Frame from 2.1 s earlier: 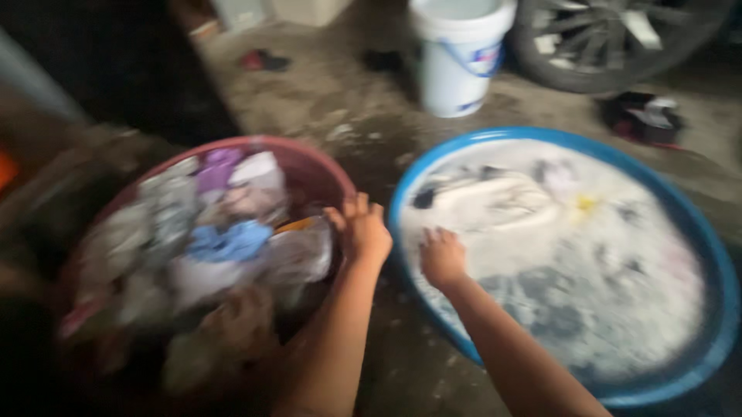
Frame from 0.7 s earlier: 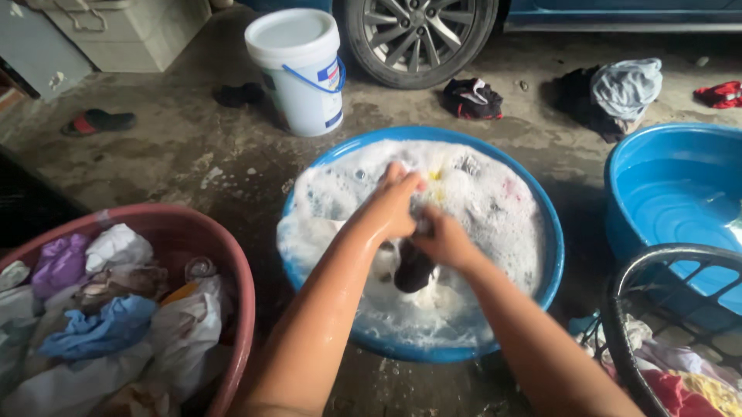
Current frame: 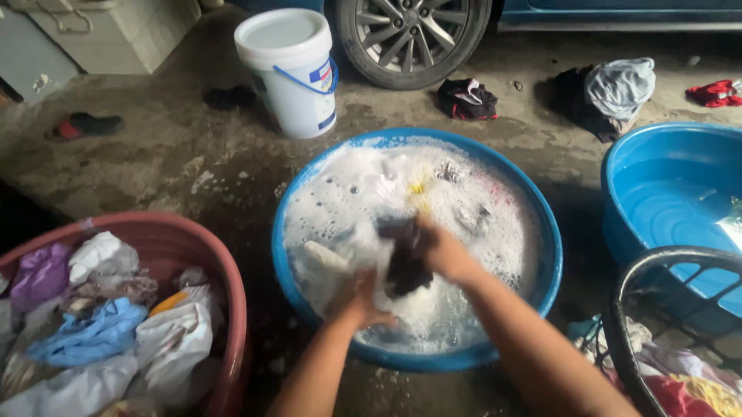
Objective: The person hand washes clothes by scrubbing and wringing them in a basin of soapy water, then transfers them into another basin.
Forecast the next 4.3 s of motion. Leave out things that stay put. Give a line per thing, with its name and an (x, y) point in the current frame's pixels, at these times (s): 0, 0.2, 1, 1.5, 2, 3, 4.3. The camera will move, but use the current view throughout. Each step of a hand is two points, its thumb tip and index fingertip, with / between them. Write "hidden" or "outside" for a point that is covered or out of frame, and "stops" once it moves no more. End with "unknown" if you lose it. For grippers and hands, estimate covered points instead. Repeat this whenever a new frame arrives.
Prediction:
cream garment with black patch: (400, 269) (417, 230) (392, 224) (411, 241) (430, 261) (103, 346) (103, 346)
white cloth with pink print: (380, 180) (380, 180) hidden hidden hidden hidden (403, 221)
left hand: (386, 319)/(380, 273) (414, 298)/(395, 258) (324, 237)/(340, 217) (358, 217)/(384, 203) (399, 239)/(419, 236) (119, 320)/(84, 302) (422, 208)/(412, 194)
right hand: (417, 249)/(408, 236) (484, 177)/(492, 142) (411, 232)/(405, 212) (475, 246)/(418, 235) (438, 275)/(442, 247) (199, 272)/(199, 243) (415, 237)/(418, 215)

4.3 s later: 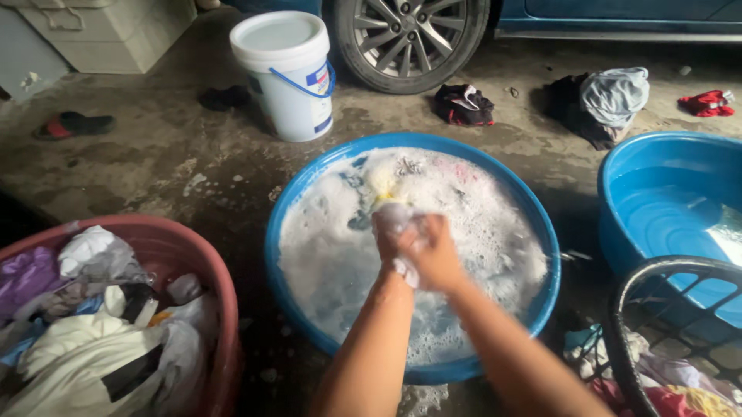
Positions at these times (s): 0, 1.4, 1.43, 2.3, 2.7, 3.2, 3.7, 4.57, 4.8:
white cloth with pink print: (397, 232) (433, 268) (430, 271) (277, 259) (168, 324) stops
bright yellow cloth: (383, 191) (383, 191) (383, 191) (383, 191) (383, 191) (383, 191) (405, 215) (418, 284) (414, 237)
left hand: (415, 218)/(405, 203) (419, 267)/(419, 240) (416, 262)/(418, 243) (249, 237)/(236, 225) (156, 318)/(125, 284) (375, 262)/(380, 231) (400, 231)/(411, 232) (425, 285)/(425, 273) (426, 245)/(408, 220)
right hand: (409, 247)/(411, 225) (464, 241)/(427, 244) (459, 239)/(427, 243) (293, 239)/(272, 232) (201, 304)/(164, 281) (395, 261)/(393, 239) (416, 221)/(419, 209) (426, 258)/(428, 256) (432, 255)/(422, 234)

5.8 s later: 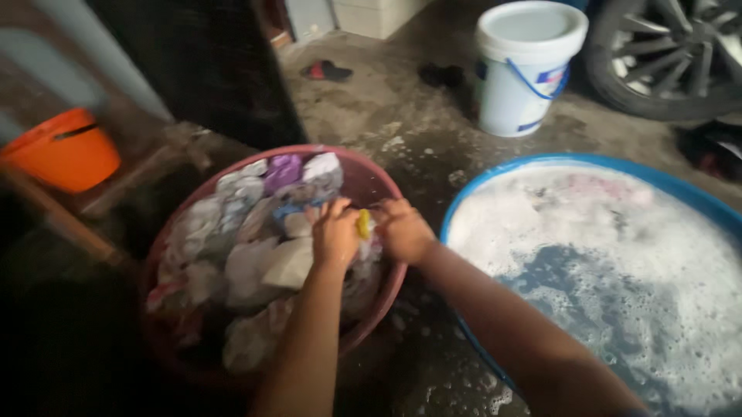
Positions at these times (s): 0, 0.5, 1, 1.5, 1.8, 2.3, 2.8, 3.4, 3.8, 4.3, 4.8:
bright yellow cloth: (364, 224) (341, 224) stops
grey and white patterned cloth: hidden hidden (586, 285) (596, 305) (605, 312) (595, 332) (683, 295) (658, 315) (592, 264) (303, 262) (303, 262)
left hand: (364, 228)/(364, 219) (537, 236)/(550, 213) (577, 309)/(582, 294) (598, 278)/(597, 282) (577, 261)/(569, 269) (552, 348)/(559, 296) (666, 294)/(674, 231) (624, 268)/(648, 279) (553, 233)/(570, 242) (286, 223)/(282, 208) (532, 260)/(547, 245)
right hand: (387, 230)/(379, 211) (571, 260)/(573, 229) (579, 299)/(583, 278) (604, 293)/(599, 283) (637, 308)/(641, 311) (590, 320)/(605, 306) outside/(700, 300) (684, 312)/(668, 308) (612, 263)/(602, 263) (335, 234)/(341, 193) (555, 294)/(568, 266)

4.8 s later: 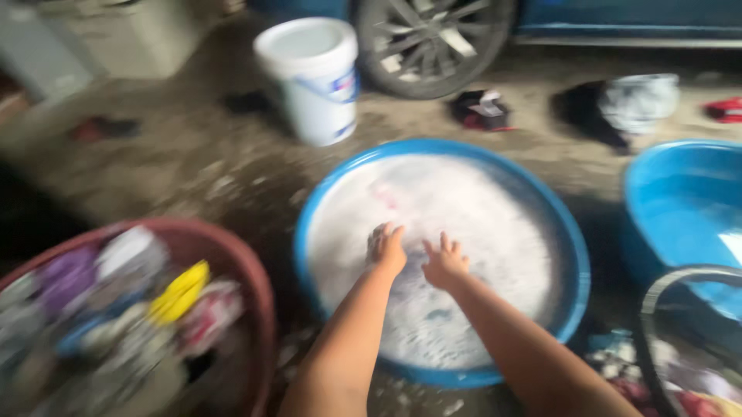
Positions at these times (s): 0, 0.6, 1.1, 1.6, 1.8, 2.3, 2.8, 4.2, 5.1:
small magenta cloth: hidden (469, 281) (447, 302) (460, 284) (467, 254) (429, 260) (196, 356) stops
coral red garment: (701, 404) (701, 404) (701, 404) (701, 404) (701, 404) (701, 404) hidden (729, 410) (426, 261)
pale yellow patterned cloth: outside outside outside outside outside outside hidden outside (444, 218)
pale pink patterned cloth: hidden hidden hidden hidden hidden hidden hidden outside (607, 296)
whitish grey cloth: hidden hidden hidden hidden hidden hidden hidden outside (388, 218)
left hand: (395, 247)/(401, 229) (469, 256)/(468, 260) (447, 278)/(445, 282) (461, 282)/(458, 274) (474, 243)/(458, 234) (435, 246)/(435, 264) (300, 285)/(299, 277) (732, 392)/(726, 371) (423, 254)/(417, 215)
right hand: (421, 267)/(422, 240) (468, 265)/(451, 272) (446, 275)/(448, 274) (472, 267)/(468, 255) (467, 278)/(462, 256) (435, 292)/(441, 285) (355, 326)/(349, 287) outside (430, 253)/(432, 214)

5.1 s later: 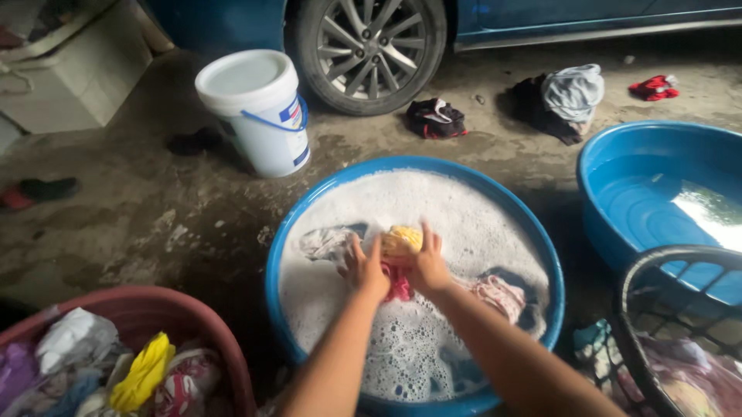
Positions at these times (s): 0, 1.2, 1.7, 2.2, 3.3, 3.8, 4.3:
coral red garment: (398, 280) (406, 244) (406, 286) (431, 228) (434, 254) (441, 278) (403, 280)
pale yellow patterned cloth: (401, 241) (447, 215) stops
left hand: (394, 274)/(382, 237) (386, 231)/(409, 230) (404, 299)/(401, 284) (393, 275)/(380, 279) (425, 284)/(415, 267) (420, 243)/(423, 239) (394, 260)/(393, 258)
right hand: (400, 273)/(395, 234) (409, 248)/(413, 252) (421, 286)/(422, 269) (460, 150)/(452, 151) (464, 201)/(448, 208) (458, 240)/(432, 249) (407, 286)/(401, 277)

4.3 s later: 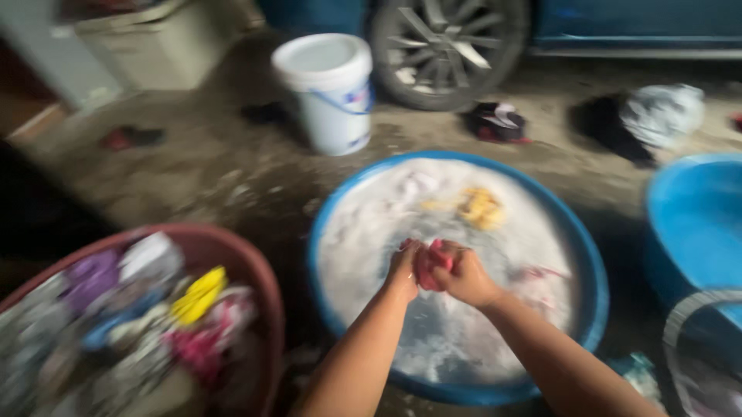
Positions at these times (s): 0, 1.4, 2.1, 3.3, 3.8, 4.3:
coral red garment: (430, 264) (101, 346) stops
whitish grey cloth: hidden (420, 258) (448, 286) (489, 236) (427, 232) (153, 326)
left hand: (424, 246)/(423, 244) (438, 267)/(434, 268) (440, 265)/(438, 262) (511, 239)/(493, 236) (444, 229)/(432, 225) (260, 249)/(255, 241)
right hand: (433, 271)/(428, 262) (441, 276)/(442, 264) (451, 275)/(458, 282) (452, 269)/(455, 255) (406, 258)/(408, 227) (282, 288)/(263, 244)

